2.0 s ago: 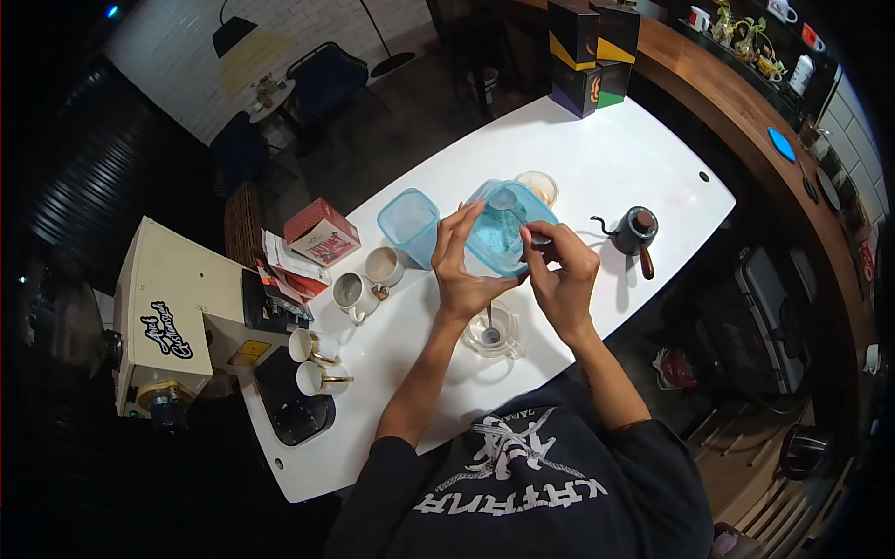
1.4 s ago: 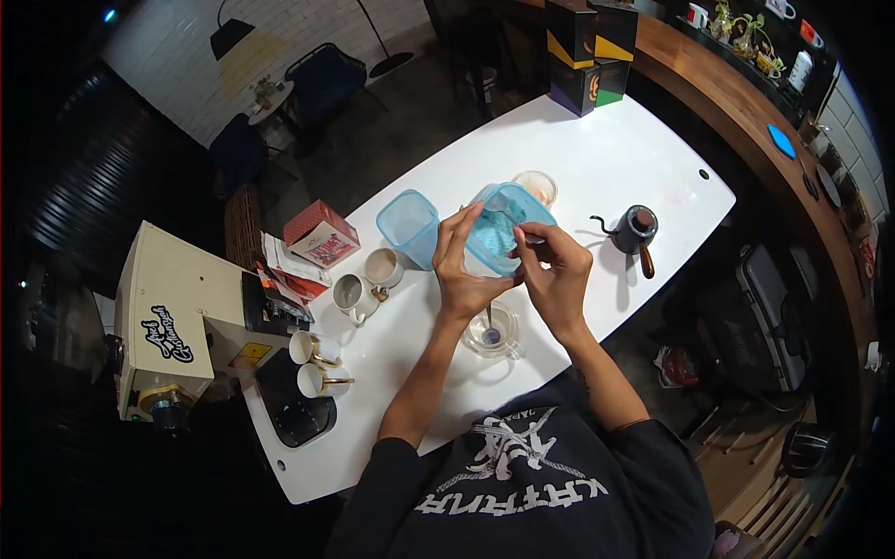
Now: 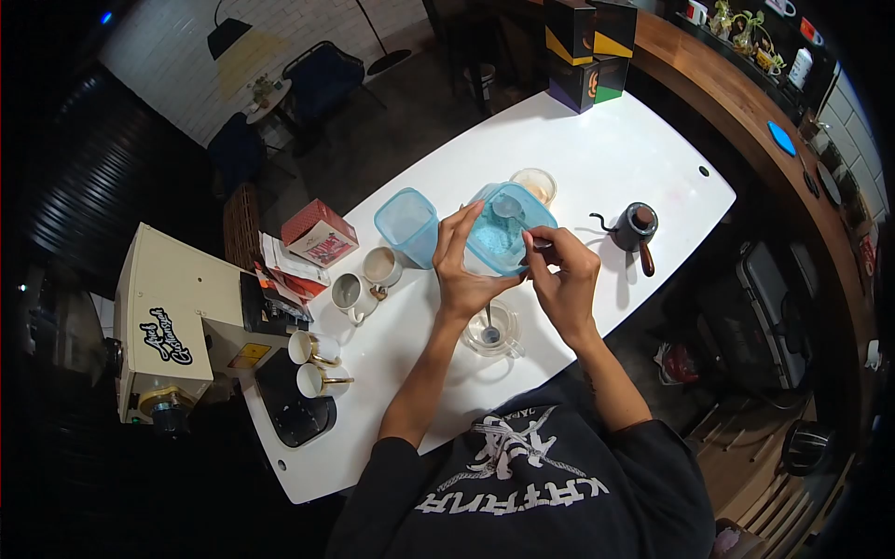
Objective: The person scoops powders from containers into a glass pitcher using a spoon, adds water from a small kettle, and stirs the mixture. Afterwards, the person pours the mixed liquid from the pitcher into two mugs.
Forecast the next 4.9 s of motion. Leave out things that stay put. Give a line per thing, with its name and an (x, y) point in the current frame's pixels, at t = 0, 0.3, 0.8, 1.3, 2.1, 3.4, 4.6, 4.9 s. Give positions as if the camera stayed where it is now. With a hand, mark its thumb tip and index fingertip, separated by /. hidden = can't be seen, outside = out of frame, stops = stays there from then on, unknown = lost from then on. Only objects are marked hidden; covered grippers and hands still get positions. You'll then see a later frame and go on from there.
right hand: (524, 243)/(529, 234) (525, 243)/(530, 234) (527, 243)/(532, 235) (525, 239)/(530, 231) (523, 242)/(528, 232) (530, 227)/(527, 216) (529, 243)/(528, 234) (558, 255)/(554, 248)

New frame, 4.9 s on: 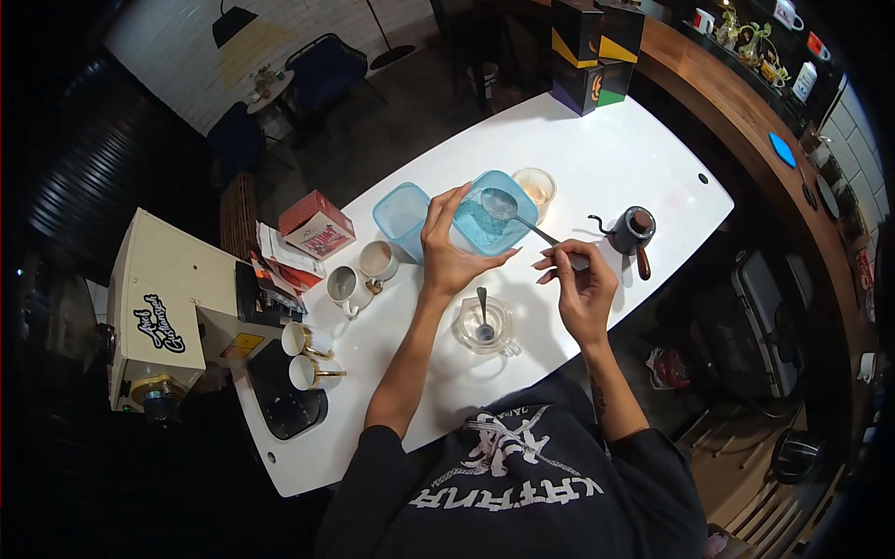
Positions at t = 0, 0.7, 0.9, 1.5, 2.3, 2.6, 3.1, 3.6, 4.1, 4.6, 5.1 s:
long dark-handled spoon: (536, 231) (570, 229) (569, 230) (571, 230) (526, 298) (534, 285) (565, 224) (519, 202) (503, 207) stops
small metal spoon: (484, 314) (484, 314) (484, 314) (484, 314) (484, 314) (484, 314) (484, 314) (484, 314) (484, 314) (504, 305) (531, 286)
clear glass pitcher: (484, 326) (484, 326) (484, 326) (484, 326) (486, 325) (488, 316) (487, 307) (475, 298) (477, 299) (490, 295) (491, 293)
left hand: (510, 249)/(470, 184) (499, 240)/(475, 176) (493, 238)/(470, 173) (419, 244)/(402, 214) (501, 346)/(469, 295) (504, 336)/(471, 287) (505, 328)/(470, 282) (488, 316)/(458, 274) (490, 317)/(460, 279) (504, 312)/(474, 272) (509, 313)/(476, 268)
right hand: (556, 254)/(552, 247) (625, 248)/(614, 237) (622, 244)/(612, 235) (624, 239)/(613, 231) (576, 292)/(566, 294) (586, 285)/(573, 286) (616, 232)/(604, 226) (547, 193)/(541, 193) (509, 201)/(514, 192) (503, 294)/(520, 300) (556, 269)/(555, 274)

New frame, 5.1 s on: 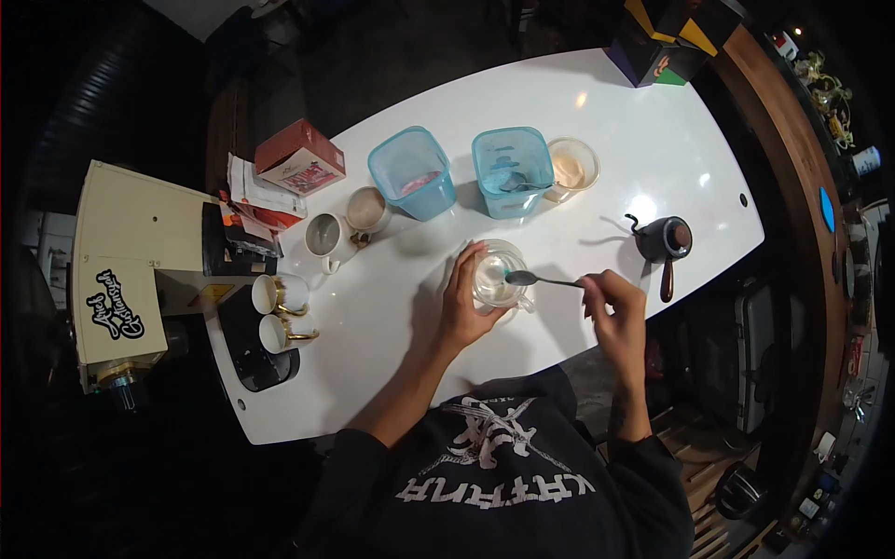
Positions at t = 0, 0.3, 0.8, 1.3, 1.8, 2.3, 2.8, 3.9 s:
long dark-handled spoon: (531, 187) (531, 187) (531, 187) (531, 187) (531, 187) (531, 187) (536, 180) (551, 166)
small metal spoon: (545, 281) (646, 250) (670, 259) (672, 256) (681, 259) stops
clear glass pitcher: (496, 275) (508, 276) (527, 275) (527, 276) (526, 276) (516, 277) (515, 276) (513, 266)
left hand: (513, 304)/(486, 247) (515, 305)/(489, 246) (520, 303)/(504, 244) unknown
right hand: (582, 282)/(579, 285) (679, 275)/(665, 273) (692, 279)/(683, 279) (688, 270)/(682, 269) (684, 267)/(690, 262) (537, 190)/(550, 173) (540, 181)/(540, 166) (587, 181)/(576, 163)

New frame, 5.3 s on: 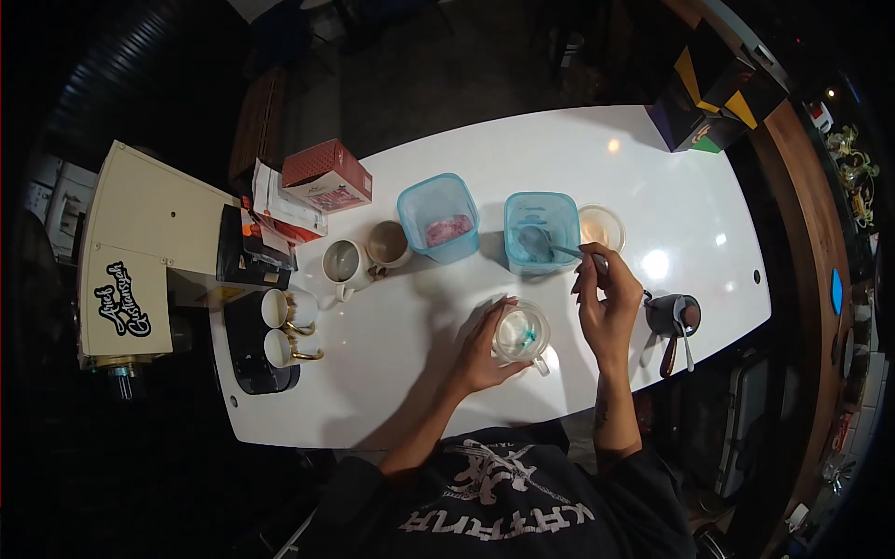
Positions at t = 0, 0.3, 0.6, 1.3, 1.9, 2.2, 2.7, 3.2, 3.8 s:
long dark-handled spoon: (564, 250) (568, 249) (565, 245) (558, 246) (605, 243) (609, 269) (553, 312) (599, 239) (589, 234)
clear glass pitcher: (519, 333) (504, 325) (507, 323) (493, 313) (495, 305) (495, 307) (491, 315) (480, 310) (464, 310)
left hand: (528, 362)/(511, 298) (514, 355)/(496, 292) (523, 349)/(497, 283) (510, 337)/(487, 286) (515, 328)/(491, 276) (516, 329)/(492, 276) (513, 337)/(490, 279) (504, 331)/(482, 279) (489, 331)/(459, 281)
right hand: (584, 261)/(580, 248) (585, 259)/(585, 247) (579, 250)/(581, 243) (570, 250)/(571, 244) (659, 254)/(650, 248) (676, 279)/(663, 270) (590, 328)/(583, 321) (638, 246)/(629, 237) (632, 238)/(622, 231)

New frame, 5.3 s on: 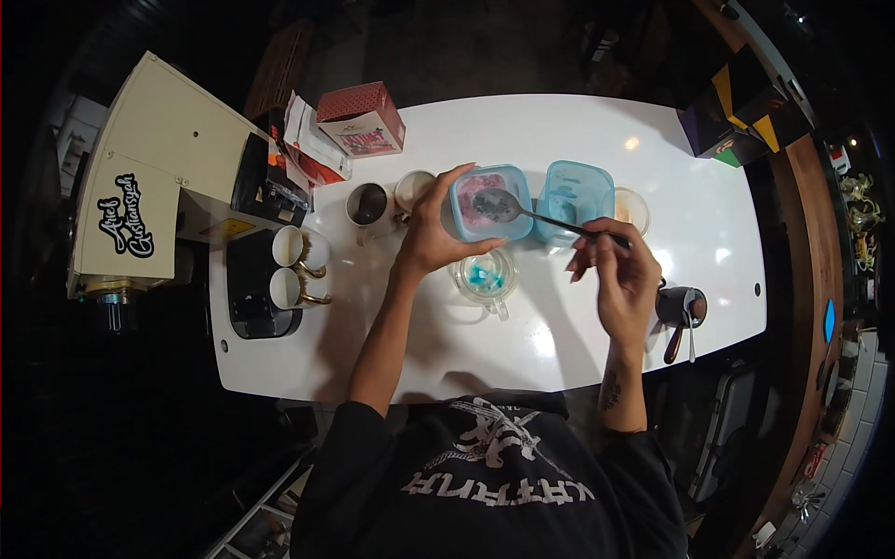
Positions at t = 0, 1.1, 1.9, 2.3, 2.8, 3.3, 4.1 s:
blue plastic container with pink powder: (491, 204) (487, 207) (481, 177) stops
long dark-handled spoon: (551, 221) (509, 208) (602, 229) (568, 269) (567, 188) (501, 177) (518, 175)
left hand: (497, 244)/(471, 167) (497, 249)/(475, 170) (487, 209)/(449, 136) (427, 208)/(408, 173) (476, 313)/(461, 245) (494, 302)/(473, 241) (494, 310)/(479, 245)
right hand: (596, 236)/(585, 227) (526, 217)/(522, 210) (677, 261)/(660, 247) (624, 295)/(610, 285) (630, 216)/(616, 203) (513, 176)/(512, 170) (546, 173)/(541, 171)

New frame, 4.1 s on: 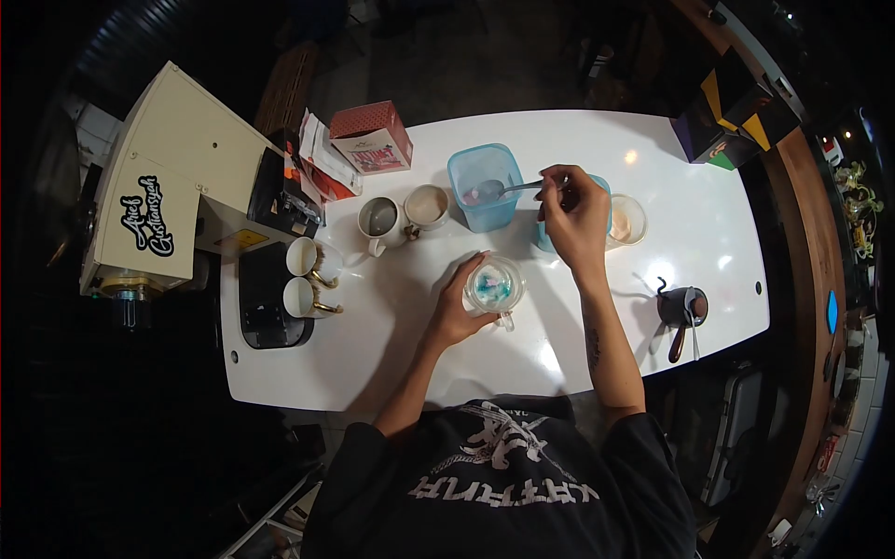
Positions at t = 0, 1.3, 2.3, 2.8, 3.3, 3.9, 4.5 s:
small metal spoon: (692, 331) (692, 331) (695, 326) (689, 309) (619, 300) stops
clear glass pitcher: (492, 285) (496, 286) (541, 312) (542, 310) (539, 308) (559, 307) (553, 306)
left hand: (502, 315)/(485, 253) (499, 313)/(482, 254) (524, 335)/(528, 277) (529, 340)/(527, 277) (527, 339)/(524, 276) (552, 334)/(552, 275) (552, 339)/(551, 275)
right hand: (545, 181)/(541, 179) (577, 206)/(572, 195) (691, 334)/(705, 330) (685, 325)/(681, 330) (614, 328)/(618, 326) (675, 343)/(709, 311) (670, 334)/(702, 300)

